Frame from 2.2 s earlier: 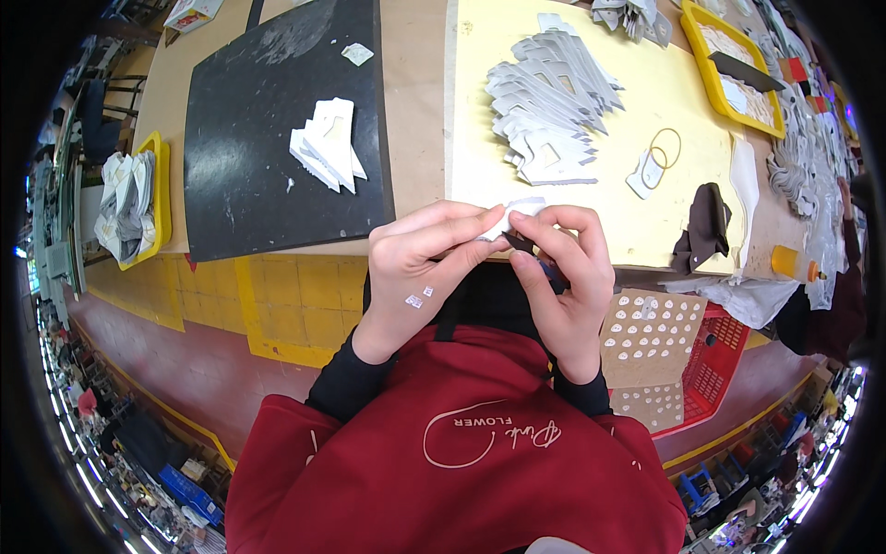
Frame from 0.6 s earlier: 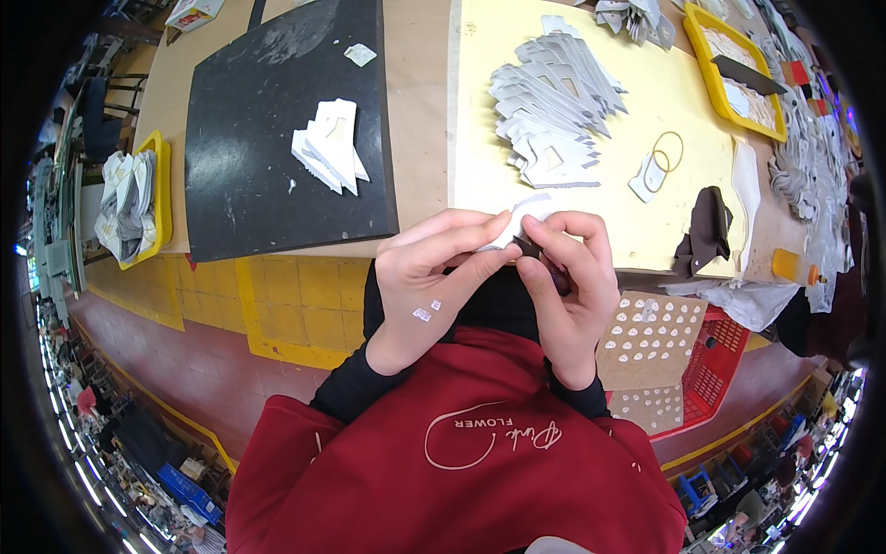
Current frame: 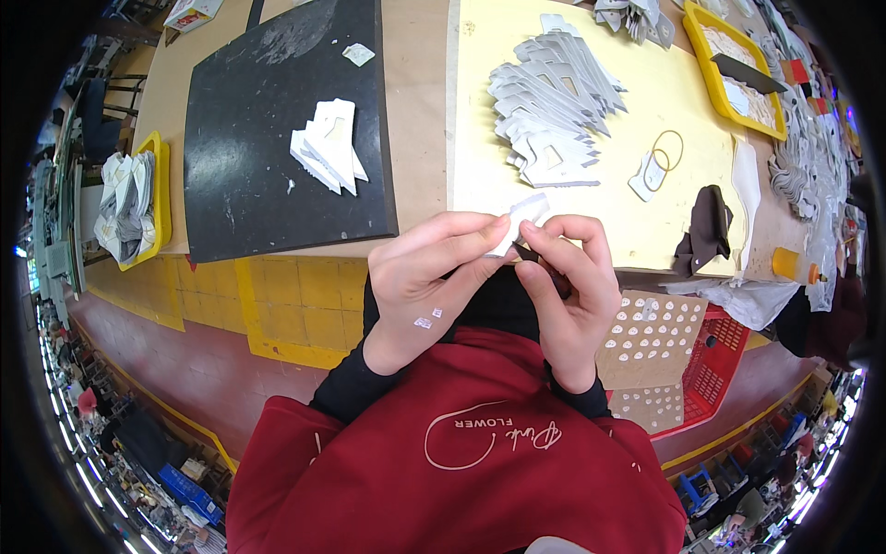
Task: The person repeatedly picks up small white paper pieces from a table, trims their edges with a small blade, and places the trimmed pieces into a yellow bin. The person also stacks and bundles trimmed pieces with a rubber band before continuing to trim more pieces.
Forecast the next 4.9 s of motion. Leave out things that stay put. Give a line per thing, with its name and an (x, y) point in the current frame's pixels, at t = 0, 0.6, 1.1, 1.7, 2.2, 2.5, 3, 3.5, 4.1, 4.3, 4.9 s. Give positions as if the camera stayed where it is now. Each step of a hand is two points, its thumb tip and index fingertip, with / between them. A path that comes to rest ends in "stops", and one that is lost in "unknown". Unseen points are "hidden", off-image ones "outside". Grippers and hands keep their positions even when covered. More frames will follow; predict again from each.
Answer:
small dark thread snips: (534, 256) (540, 260) (564, 262) (630, 219) (600, 255) (588, 239) (548, 240) (538, 254) (533, 243) (536, 246) (484, 255)
white cut-out piece with gray back: (518, 220) (515, 217) (489, 205) (333, 143) stops
white cut-out piece with gray back: (556, 162) (556, 162) (556, 162) (556, 162) (550, 210) (519, 239) (471, 194) (478, 206) (484, 213) (487, 214) (500, 174)
left hand: (500, 251)/(504, 221) (494, 245)/(500, 215) (472, 226)/(467, 195) (361, 157)/(355, 131) (527, 243)/(510, 184) (514, 262)/(529, 226) (488, 224)/(488, 187) (495, 239)/(498, 209) (500, 240)/(506, 204) (500, 238)/(506, 206) (491, 196)/(476, 192)
right hand: (517, 266)/(520, 226) (518, 261)/(516, 225) (555, 250)/(553, 213) (606, 199)/(611, 190) (565, 246)/(564, 245) (561, 240)/(555, 244) (531, 242)/(537, 196) (519, 250)/(514, 223) (522, 255)/(517, 224) (524, 250)/(522, 215) (476, 278)/(462, 254)

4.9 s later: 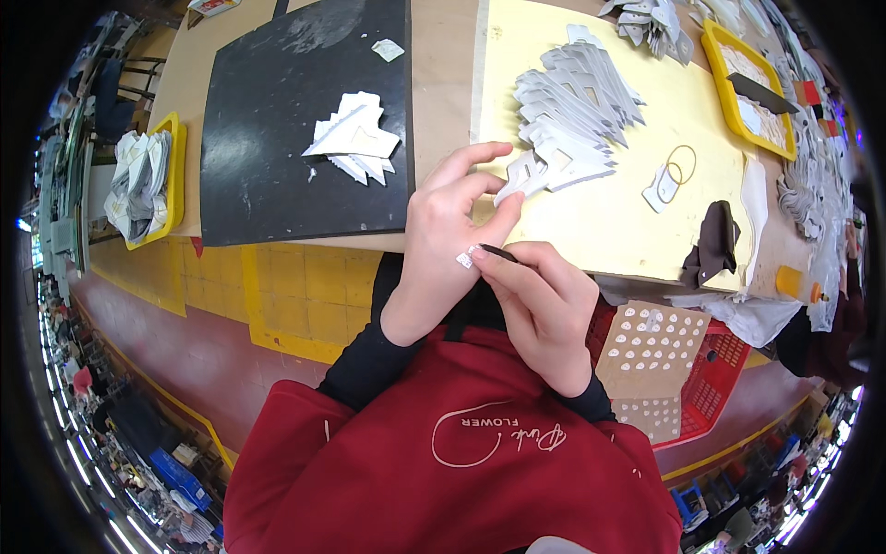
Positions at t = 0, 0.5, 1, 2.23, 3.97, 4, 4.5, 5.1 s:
small dark thread snips: (501, 255) (601, 258) (574, 244) (541, 251) (543, 253) (543, 253) (549, 242) (548, 253)
white cut-out piece with gray back: (522, 177) (531, 237) (544, 230) (508, 230) (512, 237) stops
left hand: (511, 198)/(495, 193) (520, 247)/(520, 233) (535, 249)/(527, 238) (510, 245)/(503, 234) (510, 250)/(502, 241) (510, 250)/(502, 241) (514, 245)/(507, 236) (513, 253)/(505, 244)
right hand: (492, 277)/(481, 253) (559, 250)/(571, 211) (553, 230)/(539, 247) (529, 259)/(529, 228) (530, 269)/(529, 235) (530, 270)/(529, 235) (543, 251)/(538, 224) (537, 261)/(533, 232)

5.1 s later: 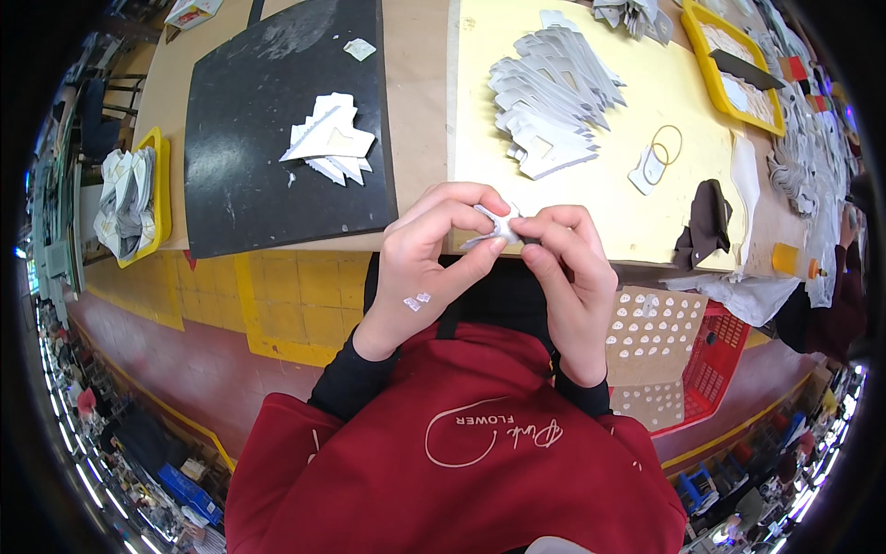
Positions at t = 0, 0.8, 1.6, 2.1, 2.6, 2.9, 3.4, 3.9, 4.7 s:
small dark thread snips: (533, 241) (561, 338) (452, 324) (530, 308) (603, 305) (463, 205) (419, 151) (432, 132) (568, 166)
white cut-out piece with gray back: (332, 136) (332, 136) (332, 136) hidden hidden hidden (355, 158) (355, 135) hidden
white cut-out piece with gray back: (500, 226) (542, 322) (432, 260) (302, 126) (323, 137) (318, 143) (280, 183) (325, 135) (311, 113)
white cut-out piece with gray back: (551, 152) (551, 152) (551, 152) (551, 152) (551, 152) (551, 152) (551, 152) (551, 152) (518, 142)
left hand: (497, 244)/(488, 235) (522, 333)/(512, 330) (453, 243)/(441, 239) (336, 153)/(311, 125) (318, 153)/(297, 139) (326, 155)/(302, 135) (287, 185)/(280, 176) (342, 148)/(319, 112) (500, 153)/(487, 117)
right hand: (522, 250)/(516, 221) (549, 341)/(548, 321) (440, 339)/(427, 331) (518, 322)/(531, 272) (574, 293)/(576, 288) (436, 196)/(430, 172) (391, 158)/(398, 151) (408, 135)/(402, 109) (545, 159)/(562, 130)

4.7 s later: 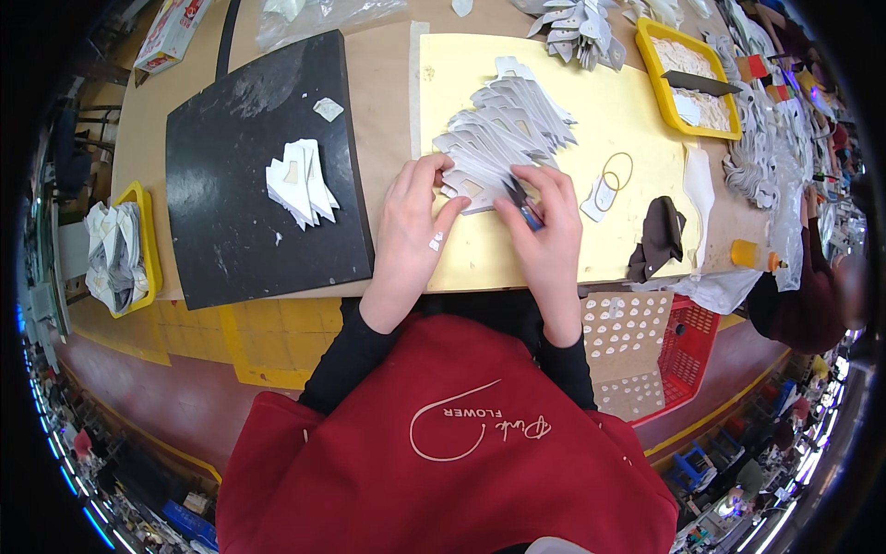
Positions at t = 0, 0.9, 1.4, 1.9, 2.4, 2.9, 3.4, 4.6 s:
small dark thread snips: (525, 205) (545, 240) (511, 242) (492, 246) (492, 248) (489, 253) (488, 247) (492, 262)
white cut-out piece with gray back: (478, 190) (477, 221) (449, 204) (448, 215) stops
left hand: (463, 198)/(448, 166) (466, 250)/(466, 226) (442, 227)/(447, 192) (451, 239)/(449, 209) (456, 245)/(454, 222) (456, 243)/(454, 224) (456, 243)/(456, 217) (452, 243)/(455, 214)
right hand: (504, 200)/(517, 172) (505, 233)/(506, 211) (491, 249)/(497, 204) (477, 258)/(480, 224) (478, 258)/(480, 227) (478, 258)/(470, 229) (477, 263)/(473, 226) (491, 249)/(470, 224)

